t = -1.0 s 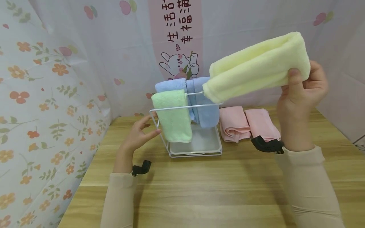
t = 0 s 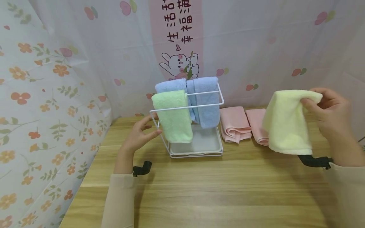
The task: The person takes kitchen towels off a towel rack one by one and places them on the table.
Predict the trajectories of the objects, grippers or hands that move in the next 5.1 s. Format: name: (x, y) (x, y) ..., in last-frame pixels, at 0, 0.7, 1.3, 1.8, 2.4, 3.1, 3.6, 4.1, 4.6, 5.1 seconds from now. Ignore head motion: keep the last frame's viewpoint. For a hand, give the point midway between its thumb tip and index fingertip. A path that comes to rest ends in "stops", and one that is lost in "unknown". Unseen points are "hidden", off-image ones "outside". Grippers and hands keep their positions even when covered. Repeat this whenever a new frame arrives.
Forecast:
yellow towel: (289, 121) (297, 135) (286, 123) (284, 126) stops
right hand: (307, 97) (308, 108) (297, 101) (295, 108) (292, 118) (296, 135) (294, 136) (263, 132) (238, 124) (212, 103)

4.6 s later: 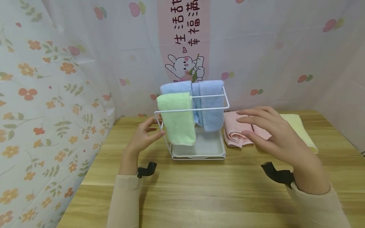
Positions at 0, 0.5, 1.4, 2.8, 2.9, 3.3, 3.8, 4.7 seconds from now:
green towel: (177, 118) (177, 118) (177, 118) (179, 118) (180, 117) (180, 116) (182, 115) (185, 104)
right hand: (243, 128) (219, 106) (183, 94) (188, 101) (188, 100) (188, 98) (190, 95) (196, 82)

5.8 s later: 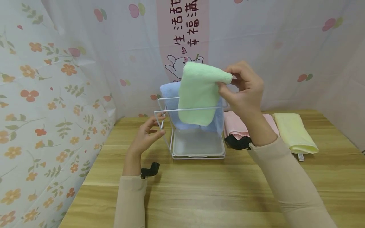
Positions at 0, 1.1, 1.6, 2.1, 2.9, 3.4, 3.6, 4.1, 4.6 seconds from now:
green towel: (200, 92) (255, 72) (272, 82) (263, 102) (254, 136) (253, 164) (254, 174) (246, 169) (246, 167)
right hand: (225, 78) (289, 69) (311, 76) (301, 88) (277, 119) (267, 142) (264, 149) (256, 147) (253, 143)

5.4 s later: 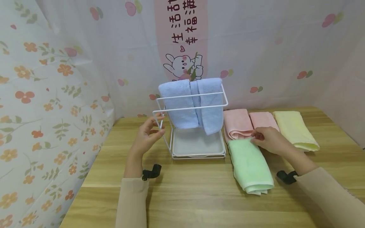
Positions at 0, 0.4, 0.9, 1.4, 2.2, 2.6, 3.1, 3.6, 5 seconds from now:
blue towel: (209, 105) (209, 105) (209, 105) (209, 105) (209, 105) (209, 103) (209, 99) (210, 91) (226, 68)
right hand: (254, 139) (254, 123) (236, 92) (222, 81) (214, 83) (213, 80) (215, 75) (219, 69) (250, 56)

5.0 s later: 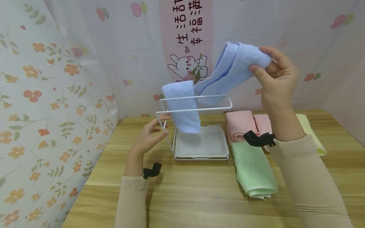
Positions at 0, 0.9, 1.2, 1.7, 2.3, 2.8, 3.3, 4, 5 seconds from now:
blue towel: (231, 69) (263, 55) (283, 57) (288, 102) (292, 143) (295, 165) (287, 175) (284, 172) (288, 171)
right hand: (256, 58) (296, 47) (321, 44) (323, 75) (311, 109) (308, 131) (292, 141) (283, 143) (293, 147)

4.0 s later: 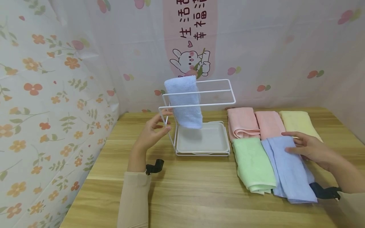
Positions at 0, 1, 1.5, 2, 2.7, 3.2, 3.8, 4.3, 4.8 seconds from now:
right hand: (285, 141) (294, 145) (292, 145) (286, 124) (255, 92) (226, 74) (198, 77) (190, 83) (189, 84)

